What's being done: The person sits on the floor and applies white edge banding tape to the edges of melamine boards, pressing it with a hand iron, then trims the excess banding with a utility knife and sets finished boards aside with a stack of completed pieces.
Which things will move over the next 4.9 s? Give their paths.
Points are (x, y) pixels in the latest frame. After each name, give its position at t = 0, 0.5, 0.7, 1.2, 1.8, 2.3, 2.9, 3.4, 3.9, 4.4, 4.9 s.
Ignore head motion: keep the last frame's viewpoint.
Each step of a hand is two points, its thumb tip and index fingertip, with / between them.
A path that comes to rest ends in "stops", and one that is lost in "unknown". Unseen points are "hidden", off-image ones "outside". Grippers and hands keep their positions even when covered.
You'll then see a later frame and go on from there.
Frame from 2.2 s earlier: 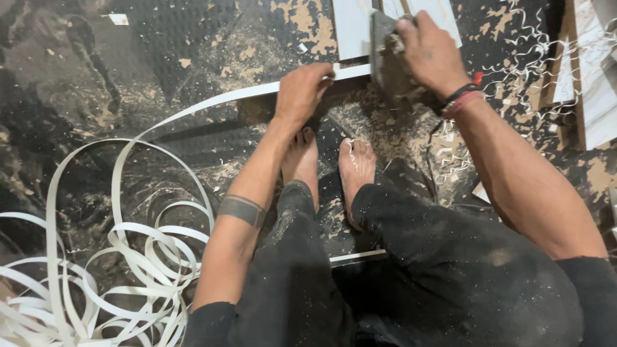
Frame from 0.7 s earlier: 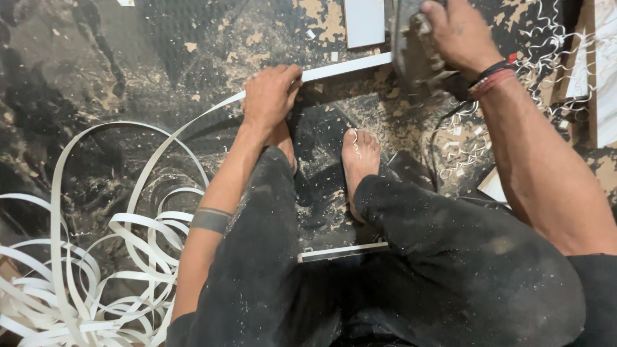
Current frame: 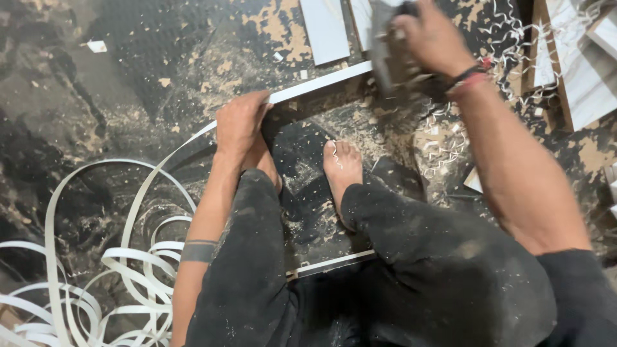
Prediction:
hand iron with black handle: (397, 53) (345, 73) (307, 85) (274, 91) (276, 90) (276, 89) (286, 88) (382, 62) (385, 64) (314, 87) (374, 60)
narrow white marble-pattern board: (328, 85) (316, 89) (329, 81) (336, 77) (340, 74) (334, 76) (334, 79) (335, 79) (338, 78) (338, 77) (325, 83)
long tangled white edge banding tape: (101, 284) (63, 319) (46, 336) outside outside outside (202, 208) stops
left hand: (272, 105)/(271, 92) (273, 103)/(269, 92) (255, 108)/(249, 98) (250, 98)/(247, 98) (258, 95)/(251, 95) (252, 95)/(251, 96) (235, 100)/(226, 82) (266, 101)/(262, 88) (272, 93)/(270, 80) (261, 106)/(258, 92) (255, 108)/(251, 96)
right hand: (396, 15)/(400, 4) (329, 44)/(346, 38) (282, 62)/(301, 54) (241, 70)/(263, 59) (246, 69)/(266, 61) (247, 68)/(267, 57) (259, 70)/(278, 58) (374, 19)/(383, 9) (378, 20)/(386, 25) (285, 57)/(303, 38) (365, 28)/(376, 9)

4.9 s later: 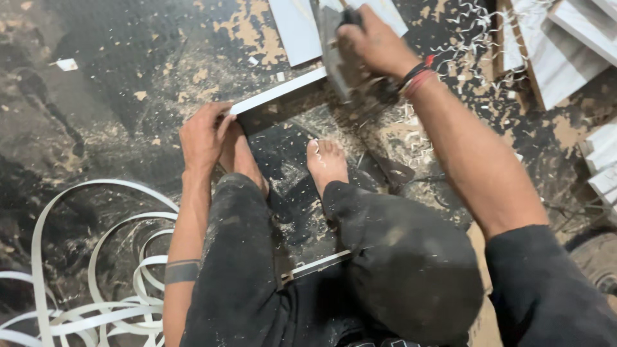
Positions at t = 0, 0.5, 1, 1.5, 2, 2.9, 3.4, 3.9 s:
hand iron with black handle: (349, 56) (463, 127) (545, 230) (489, 140) (480, 145) (480, 145) (456, 135) (481, 147)
left hand: (236, 114)/(231, 102) (226, 114)/(222, 103) (222, 116)/(219, 105) (220, 118)/(216, 108) (219, 118)/(215, 109) (229, 115)/(223, 105) (231, 115)/(227, 104) (241, 113)/(236, 99)
right hand: (337, 26)/(347, 6) (482, 100)/(484, 100) (549, 207)/(568, 212) (515, 122)/(517, 123) (525, 123)/(512, 130) (508, 83)/(501, 89) (466, 139)/(476, 120) (394, 98)/(399, 77)

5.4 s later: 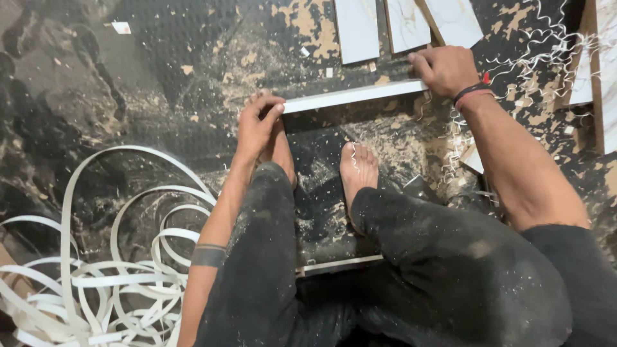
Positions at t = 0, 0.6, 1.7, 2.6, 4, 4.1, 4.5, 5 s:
narrow white marble-pattern board: (355, 96) (361, 97) (369, 97) (368, 101) (256, 101) (256, 104) (265, 103) (271, 111)
flat dark slotted metal blade: (419, 190) (419, 190) (419, 190) (419, 190) hidden hidden hidden (395, 134)
left hand: (285, 101)/(287, 96) (282, 102)/(283, 97) (289, 97)/(288, 92) (296, 115)/(291, 108) (185, 93)/(184, 78) (186, 96)/(176, 81) (199, 96)/(168, 66) (205, 100)/(177, 73)
right hand: (408, 55)/(413, 67) (368, 90)/(372, 59) (458, 78)/(451, 80) (394, 109)/(391, 108) (380, 188)/(391, 165) (386, 193)/(402, 168) (409, 195)/(412, 178) (398, 131)/(396, 116)

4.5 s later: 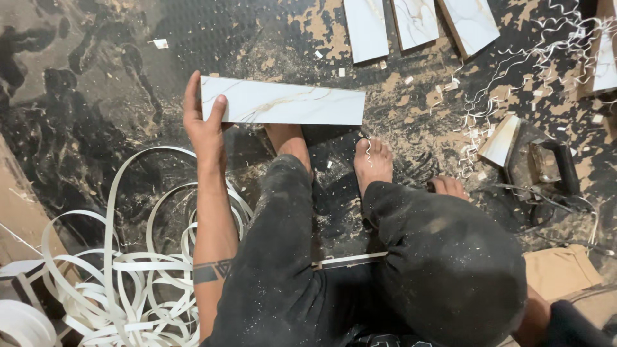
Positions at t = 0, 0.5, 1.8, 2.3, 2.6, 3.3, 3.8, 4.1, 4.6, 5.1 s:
narrow white marble-pattern board: (282, 102) (288, 110) (297, 115) (299, 114) (299, 114) (313, 101) (309, 99) (377, 23) outside hidden
flat dark slotted metal blade: hidden (408, 128) (392, 109) (392, 112) (389, 112) (409, 120) (424, 125) stops
left hand: (223, 97)/(197, 71) (229, 100)/(204, 77) (241, 107)/(219, 83) (243, 104)/(220, 81) (245, 105)/(221, 80) (283, 106)/(233, 57) (271, 102)/(245, 65) (280, 106)/(260, 69) (260, 132)/(258, 117) (247, 151)/(245, 138)
right hand: (428, 192)/(431, 175) (412, 126)/(410, 112) (391, 104)/(384, 97) (391, 102)/(388, 97) (387, 103)/(384, 98) unknown

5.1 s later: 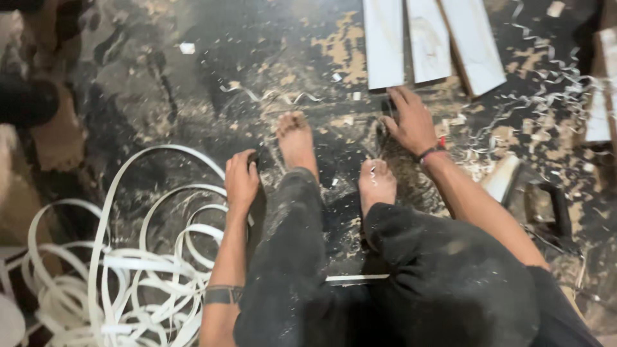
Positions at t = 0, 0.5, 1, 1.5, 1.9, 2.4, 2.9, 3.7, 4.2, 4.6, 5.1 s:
narrow white marble-pattern board: (384, 43) (369, 61) (338, 70) (345, 74) (353, 61) (345, 105) (343, 106) (349, 108) stops
long tangled white edge banding tape: (130, 270) (131, 293) (136, 295) (134, 305) (127, 294) (121, 288) (122, 273) (127, 264) (127, 258) (141, 252) (157, 255)
left hand: (253, 160)/(253, 147) (236, 167)/(224, 156) (233, 171)/(233, 153) (225, 193)/(225, 180) (205, 146)/(201, 135) (320, 119)/(315, 106) (339, 122)/(337, 107) (280, 122)/(287, 110) (358, 112)/(362, 97) (359, 114)/(367, 108) (358, 115)/(365, 110)
right hand: (380, 114)/(388, 82) (359, 124)/(378, 86) (386, 120)/(387, 77) (391, 114)/(386, 79) (396, 104)/(402, 84) (399, 102)/(391, 90) (367, 115)/(365, 101) (422, 102)/(420, 88) (418, 100)/(415, 86) (440, 96)/(448, 72) (541, 194)/(554, 197)

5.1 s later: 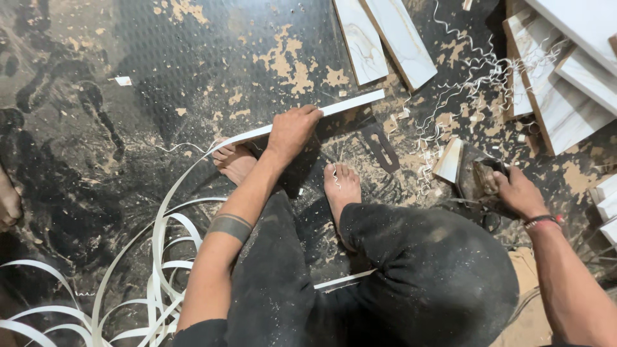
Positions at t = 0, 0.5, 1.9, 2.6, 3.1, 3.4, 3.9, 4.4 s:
hand iron with black handle: (485, 181) (427, 116) (384, 93) (318, 119) (387, 95) (311, 117) (255, 127) (243, 129)
narrow white marble-pattern board: (304, 119) (301, 120) (296, 124) (296, 124) (304, 120) (303, 119) (318, 112) (323, 110)
long tangled white edge banding tape: (125, 304) (129, 298) (157, 258) (130, 297) (101, 331) outside outside outside
left hand: (313, 121)/(318, 115) (312, 122)/(318, 116) (301, 127)/(304, 120) (276, 135)/(271, 132) (283, 130)/(278, 122) (266, 133)/(261, 124) (236, 134)/(234, 129) (245, 129)/(240, 129)
right hand: (488, 166)/(500, 167) (443, 95)/(443, 93) (383, 71)/(394, 60) (303, 97)/(310, 75) (387, 66)/(399, 56) (303, 95)/(315, 85) (243, 109)/(256, 99) (236, 111)/(251, 103)

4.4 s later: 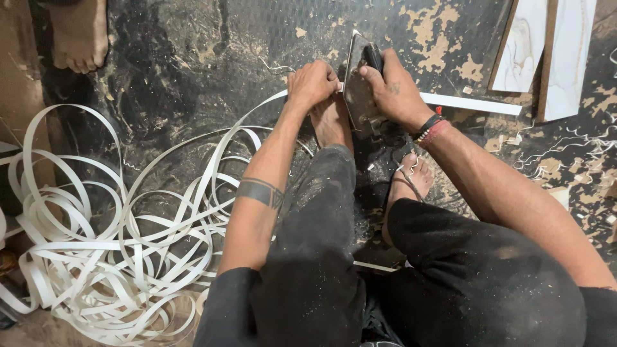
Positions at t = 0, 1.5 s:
hand iron with black handle: (367, 85) (381, 91)
long tangled white edge banding tape: (111, 241) (124, 242)
left hand: (340, 84)/(334, 81) (337, 91)/(339, 69)
right hand: (357, 62)/(373, 60) (372, 65)/(387, 57)

